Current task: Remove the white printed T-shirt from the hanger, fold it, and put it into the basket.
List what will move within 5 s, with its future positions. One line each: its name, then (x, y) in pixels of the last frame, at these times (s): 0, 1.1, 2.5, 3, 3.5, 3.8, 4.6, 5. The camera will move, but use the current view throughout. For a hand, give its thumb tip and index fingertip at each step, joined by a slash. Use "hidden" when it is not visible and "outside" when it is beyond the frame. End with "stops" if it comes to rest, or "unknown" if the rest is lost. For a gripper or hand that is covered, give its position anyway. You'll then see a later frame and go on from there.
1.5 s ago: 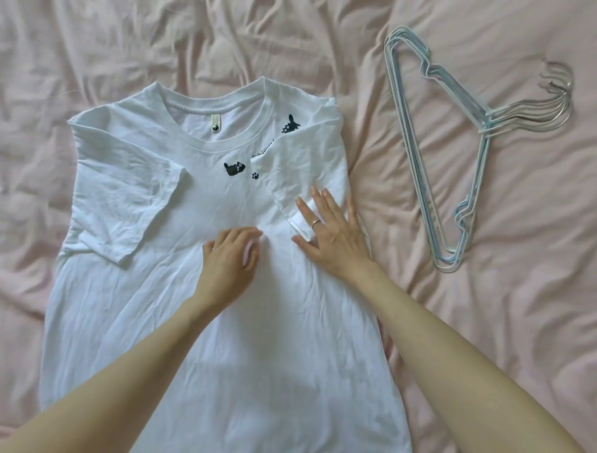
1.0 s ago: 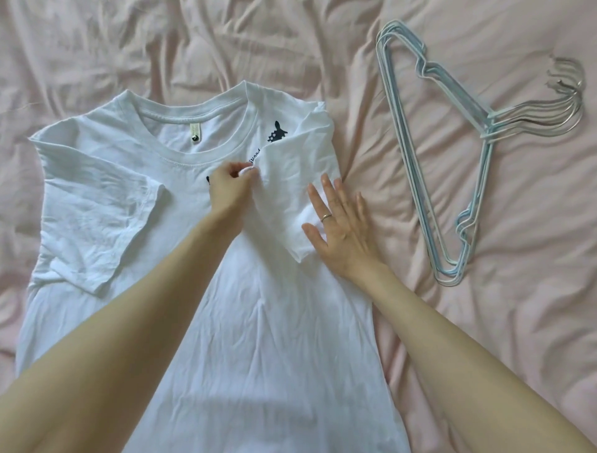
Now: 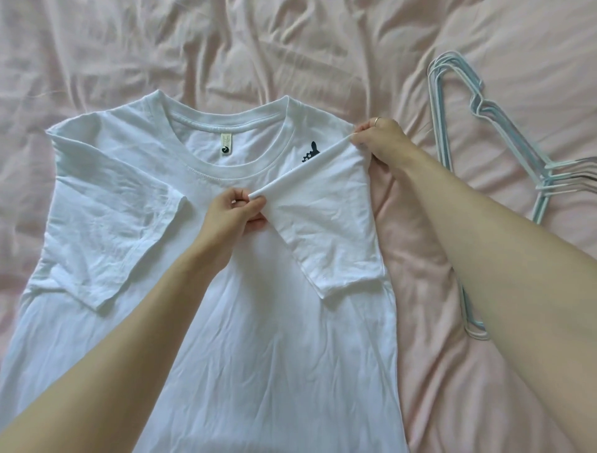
white T-shirt with small black print: (219, 313) (213, 355) outside outside (81, 444) (138, 282) (214, 218) (215, 217)
left hand: (262, 200)/(253, 202) (158, 389)/(166, 350) outside outside outside outside (66, 109)/(80, 97) (169, 257)/(175, 233)
right hand: (349, 142)/(353, 137) (252, 413)/(274, 351) outside outside outside/(596, 399) (496, 194)/(501, 205) (371, 112)/(364, 110) (312, 259)/(317, 242)

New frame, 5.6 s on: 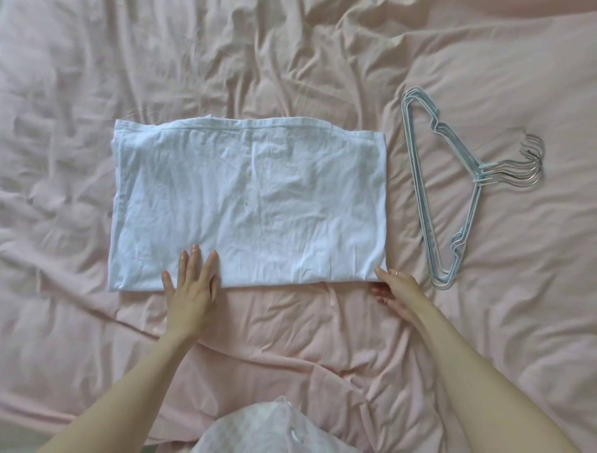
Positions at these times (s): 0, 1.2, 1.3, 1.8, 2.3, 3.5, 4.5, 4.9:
white T-shirt with small black print: (250, 204) (259, 202) (258, 203) (255, 204) (309, 202) (322, 202) (330, 249) (324, 234)
left hand: (216, 274)/(212, 253) (117, 288)/(113, 290) (108, 290)/(103, 293) (127, 276)/(132, 275) (303, 217)/(305, 216) (273, 256)/(260, 256) (262, 278)/(261, 288) (261, 222)/(267, 221)
right hand: (374, 268)/(375, 276) (256, 285)/(256, 257) (258, 284)/(257, 258) (257, 271)/(259, 261) (365, 228)/(346, 232) (381, 250)/(392, 263) (413, 281)/(415, 286) (402, 215)/(400, 219)

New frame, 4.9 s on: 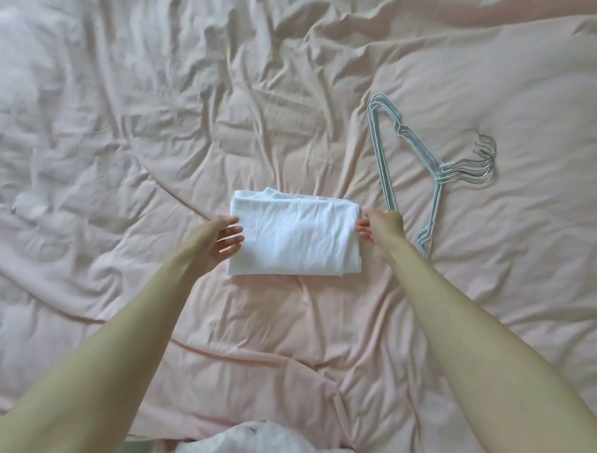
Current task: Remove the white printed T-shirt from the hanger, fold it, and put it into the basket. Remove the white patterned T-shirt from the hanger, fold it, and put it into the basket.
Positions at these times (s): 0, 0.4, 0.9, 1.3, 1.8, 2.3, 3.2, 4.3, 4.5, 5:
white T-shirt with small black print: (295, 234) (294, 235) (228, 359) outside outside outside outside hidden hidden hidden
left hand: (233, 224)/(239, 222) (245, 224)/(243, 233) (161, 362)/(167, 350) outside outside outside outside unknown
right hand: (367, 214)/(364, 217) (340, 222)/(338, 233) (262, 325)/(274, 325) outside outside outside outside unknown

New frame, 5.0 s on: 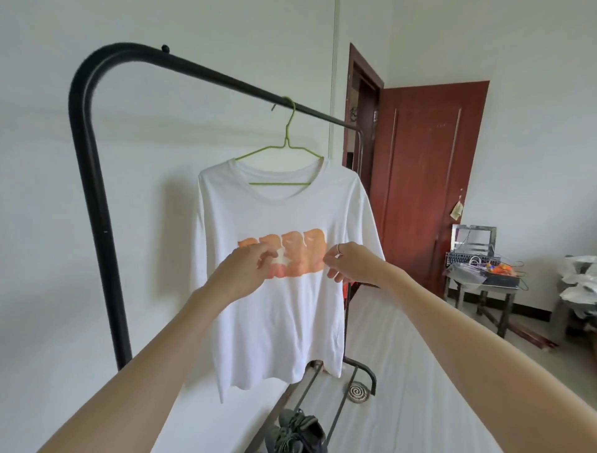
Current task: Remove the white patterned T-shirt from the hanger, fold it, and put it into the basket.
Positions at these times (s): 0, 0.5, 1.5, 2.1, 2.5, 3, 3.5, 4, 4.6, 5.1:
white T-shirt with orange pattern: (280, 276) (280, 276) (322, 262) outside hidden hidden hidden hidden hidden hidden
green wire hanger: (284, 157) (284, 157) (332, 154) (589, 289) hidden hidden hidden hidden hidden hidden
left hand: (269, 255)/(279, 259) (278, 148)/(288, 137) (286, 154)/(289, 139) (476, 286)/(487, 282) unknown
right hand: (325, 258)/(324, 263) (327, 167)/(327, 157) (366, 150)/(370, 164) outside unknown

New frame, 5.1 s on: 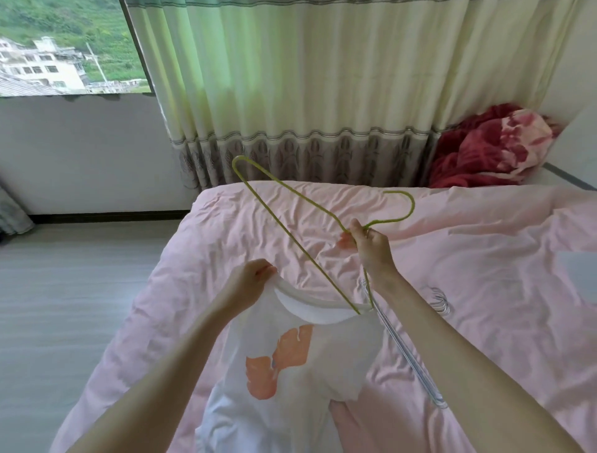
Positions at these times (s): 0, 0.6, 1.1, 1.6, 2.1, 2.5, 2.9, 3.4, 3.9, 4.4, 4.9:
white T-shirt with orange pattern: (285, 378) (304, 389) (314, 381) (309, 381) (279, 388) (269, 374) (279, 356) (281, 354) (289, 333) (293, 329) (298, 386)
green wire hanger: (336, 241) (390, 304) (411, 337) (421, 334) stops
left hand: (269, 267)/(269, 281) (317, 295)/(319, 303) (330, 308)/(323, 316) (325, 305)/(317, 314) (277, 267)/(286, 265) (210, 261)/(218, 253) (202, 256)/(198, 254) (203, 245)/(184, 260) (213, 224)/(181, 228) (195, 243)/(193, 255) (207, 329)/(200, 323)
right hand: (352, 219)/(343, 238) (402, 283)/(396, 294) (422, 322)/(421, 331) (354, 328)/(354, 326) (319, 326)/(326, 333) (349, 273)/(346, 271) (324, 231)/(345, 243) (350, 234)/(359, 239) (360, 177)/(377, 177) (357, 214)/(374, 225) (356, 291)/(372, 263)

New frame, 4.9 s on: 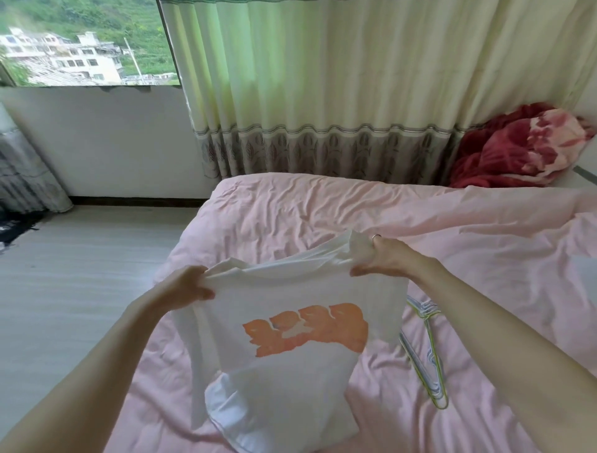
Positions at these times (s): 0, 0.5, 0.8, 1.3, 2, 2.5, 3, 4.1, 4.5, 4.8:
white T-shirt with orange pattern: (289, 350) (280, 388) outside outside (287, 362) (278, 360) (277, 371) (270, 387) (263, 380) (263, 379)
left hand: (213, 294)/(207, 288) (166, 322)/(178, 328) (76, 334)/(93, 325) (54, 304)/(53, 292) (202, 299)/(214, 294) (213, 305)/(217, 302) (222, 315)/(216, 318) (208, 366)/(201, 377) (157, 343)/(153, 345) (149, 358)/(157, 370)
right hand: (350, 271)/(369, 248) (382, 299)/(387, 296) (403, 325)/(434, 360) (390, 311)/(422, 329) (334, 293)/(335, 290) (323, 284)/(322, 281) (320, 290)/(326, 291) (242, 369)/(253, 350) (237, 365)/(251, 354) (195, 364)/(208, 352)

